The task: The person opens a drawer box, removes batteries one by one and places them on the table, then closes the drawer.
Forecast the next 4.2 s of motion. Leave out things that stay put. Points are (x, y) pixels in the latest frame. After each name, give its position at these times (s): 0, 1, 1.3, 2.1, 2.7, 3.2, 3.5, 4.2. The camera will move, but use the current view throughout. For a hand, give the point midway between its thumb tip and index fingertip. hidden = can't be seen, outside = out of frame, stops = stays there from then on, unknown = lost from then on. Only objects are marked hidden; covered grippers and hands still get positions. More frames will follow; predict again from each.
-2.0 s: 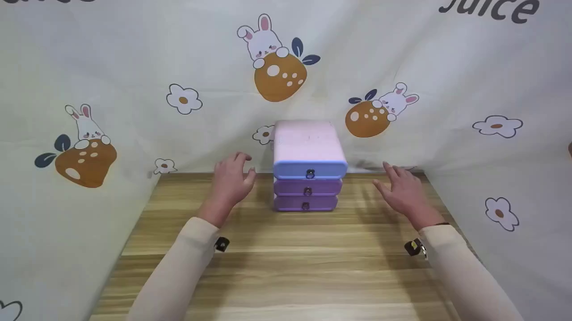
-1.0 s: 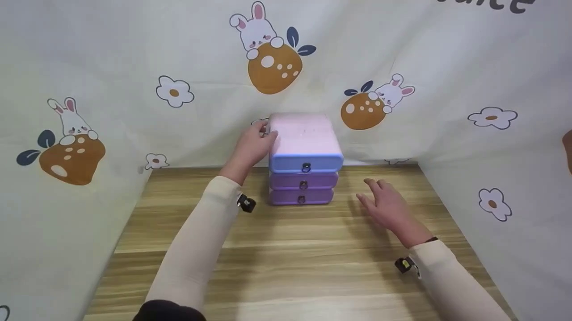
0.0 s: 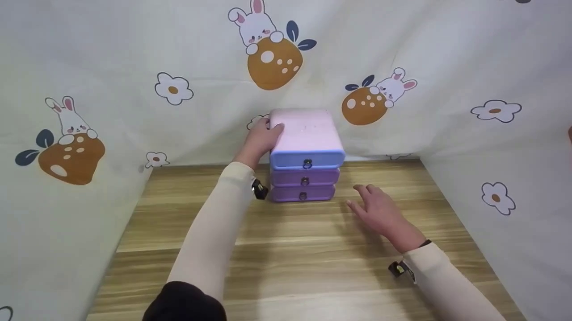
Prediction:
right hand: (347, 196) (311, 186) (304, 180) (302, 176) (302, 174) (303, 174) (303, 175) (305, 180)

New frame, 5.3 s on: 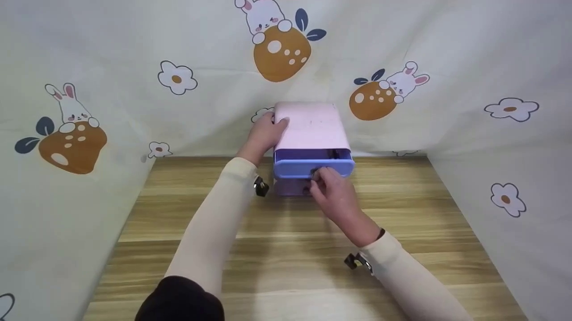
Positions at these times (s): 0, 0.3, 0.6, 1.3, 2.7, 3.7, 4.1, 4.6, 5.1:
blue plastic drawer: (313, 164) (313, 165) (314, 166) (315, 168) (315, 173) (316, 177) stops
right hand: (311, 185) (311, 188) (312, 190) (313, 194) (314, 205) (315, 212) (315, 215) (316, 218) (316, 220)

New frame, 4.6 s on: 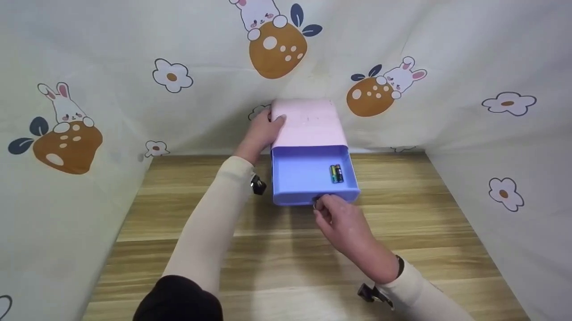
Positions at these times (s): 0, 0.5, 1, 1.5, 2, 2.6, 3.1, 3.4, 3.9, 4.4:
green and gold battery: (333, 174) (333, 174) (333, 174) (333, 174) (333, 174) (333, 174) (333, 174) (313, 181) stops
right hand: (314, 215) (314, 217) (318, 214) (323, 182) (323, 172) (327, 168) (326, 170) (329, 172) (330, 178) (332, 179)

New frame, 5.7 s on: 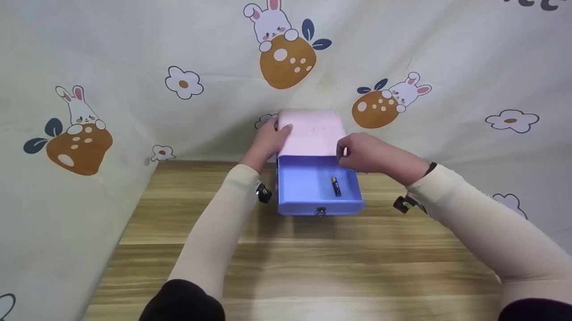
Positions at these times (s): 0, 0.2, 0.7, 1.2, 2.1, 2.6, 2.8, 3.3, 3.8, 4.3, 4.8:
green and gold battery: (344, 152) (348, 149) (359, 139) (367, 133) (368, 130) (369, 131) (368, 133) (364, 140) (360, 149) (359, 154) (359, 161)
right hand: (337, 164) (341, 160) (350, 151) (359, 144) (358, 138) (359, 139) (358, 141) (355, 146) (351, 154) (351, 158) (352, 165)

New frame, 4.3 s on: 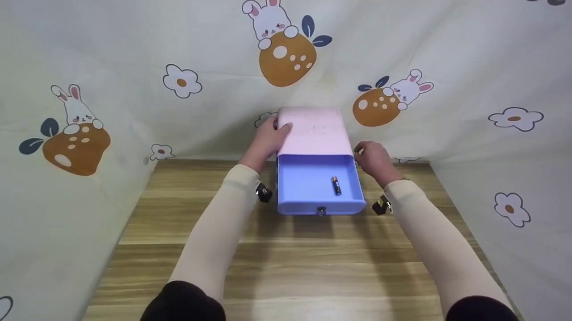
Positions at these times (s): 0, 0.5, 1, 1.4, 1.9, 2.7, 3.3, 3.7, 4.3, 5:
right hand: (352, 157) (352, 164) (354, 168) (352, 171) (349, 173) (348, 173) (350, 172) (354, 168) (358, 159) (355, 148)

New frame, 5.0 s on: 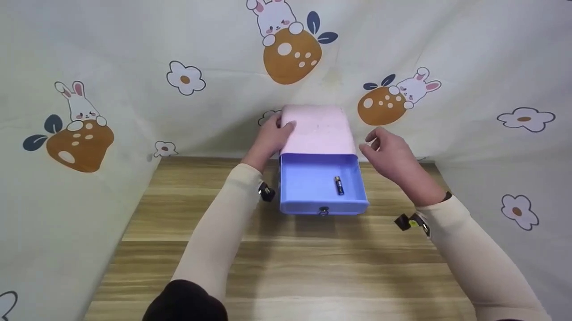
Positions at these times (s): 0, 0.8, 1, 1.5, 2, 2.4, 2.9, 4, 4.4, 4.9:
black and copper battery: (339, 185) (339, 185) (339, 185) (339, 185) (341, 188) (343, 188) (344, 188) (331, 174) (327, 171) (330, 166)
right hand: (360, 147) (332, 176) (330, 178) (332, 186) (338, 193) (342, 190) (341, 188) (331, 183) (326, 183) (326, 176)

